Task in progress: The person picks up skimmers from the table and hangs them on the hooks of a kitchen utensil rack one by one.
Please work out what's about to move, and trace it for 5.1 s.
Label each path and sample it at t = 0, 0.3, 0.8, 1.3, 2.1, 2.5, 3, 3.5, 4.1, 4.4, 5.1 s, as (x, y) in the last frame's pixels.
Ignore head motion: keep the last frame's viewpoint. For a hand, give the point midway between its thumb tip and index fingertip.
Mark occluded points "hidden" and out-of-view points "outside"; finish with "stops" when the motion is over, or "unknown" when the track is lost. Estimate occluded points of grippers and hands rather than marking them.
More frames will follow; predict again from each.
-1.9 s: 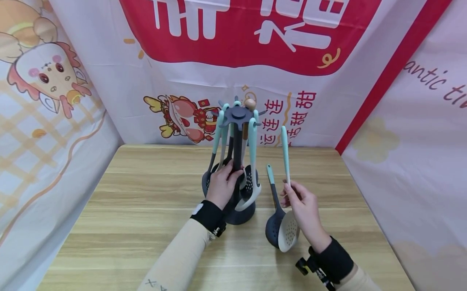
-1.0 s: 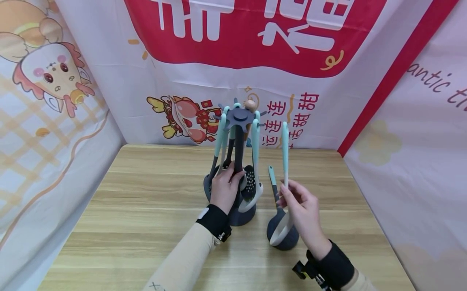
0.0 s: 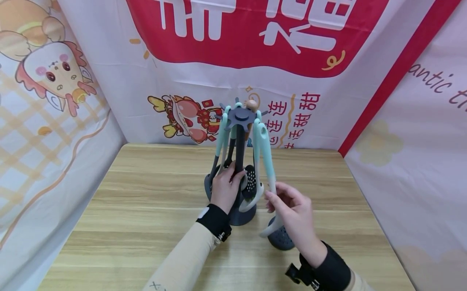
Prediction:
white skimmer with mint handle: (272, 185) (266, 184) (260, 184) (257, 185) (252, 183) (251, 180) (247, 176) stops
right hand: (264, 189) (260, 190) (253, 192) (249, 195) (244, 192) (242, 189) (239, 185) (238, 183) (240, 183) (246, 182) (258, 181)

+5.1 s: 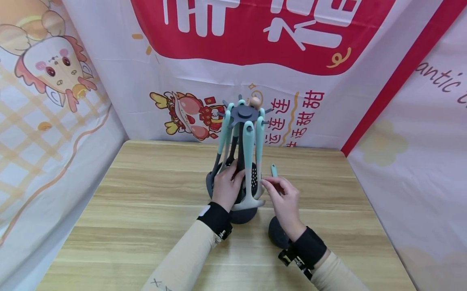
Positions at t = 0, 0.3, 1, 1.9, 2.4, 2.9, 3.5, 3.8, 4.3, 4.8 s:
right hand: (260, 180) (263, 181) (271, 186) (276, 195) (277, 197) (278, 198) (278, 200) stops

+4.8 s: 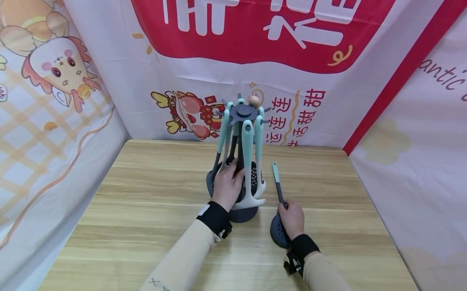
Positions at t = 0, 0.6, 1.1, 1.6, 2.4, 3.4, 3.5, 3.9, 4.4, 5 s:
white skimmer with mint handle: (248, 173) (248, 173) (248, 173) (248, 173) (250, 172) (255, 170) (255, 170) (263, 168) stops
dark gray skimmer with mint handle: (282, 202) (281, 202) (281, 201) (282, 201) (282, 201) (287, 199) (287, 200) (290, 199) stops
left hand: (239, 163) (241, 160) (240, 157) (240, 157) (240, 156) (242, 158) (242, 158) (247, 159) (249, 160) (245, 159)

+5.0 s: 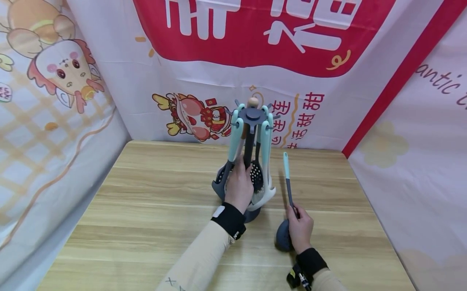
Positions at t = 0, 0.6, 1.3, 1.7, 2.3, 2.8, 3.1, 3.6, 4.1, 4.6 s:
dark gray skimmer with mint handle: (290, 200) (297, 202) (298, 196) (297, 194) (295, 190) (295, 187) (295, 185) (296, 181) (296, 179) (299, 175)
right hand: (286, 204) (293, 204) (292, 202) (291, 201) (290, 199) (290, 197) (289, 197) (290, 195) (290, 193) (291, 189)

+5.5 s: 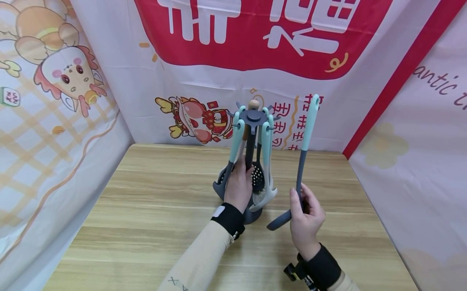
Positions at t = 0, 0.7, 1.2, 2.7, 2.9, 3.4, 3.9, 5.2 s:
dark gray skimmer with mint handle: (300, 171) (290, 176) (281, 180) (258, 188) (260, 187) (262, 186) (264, 185) (266, 180)
right hand: (292, 186) (283, 192) (275, 197) (257, 204) (258, 204) (260, 203) stops

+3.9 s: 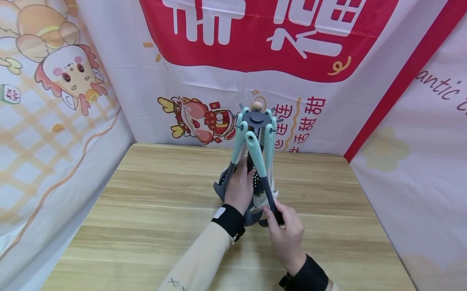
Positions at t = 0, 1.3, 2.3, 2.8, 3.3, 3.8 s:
dark gray skimmer with mint handle: (266, 187) (267, 182) (261, 180) (258, 178) (254, 177) (253, 176)
right hand: (265, 203) (264, 202) (255, 199) (254, 196) (251, 195) (251, 193)

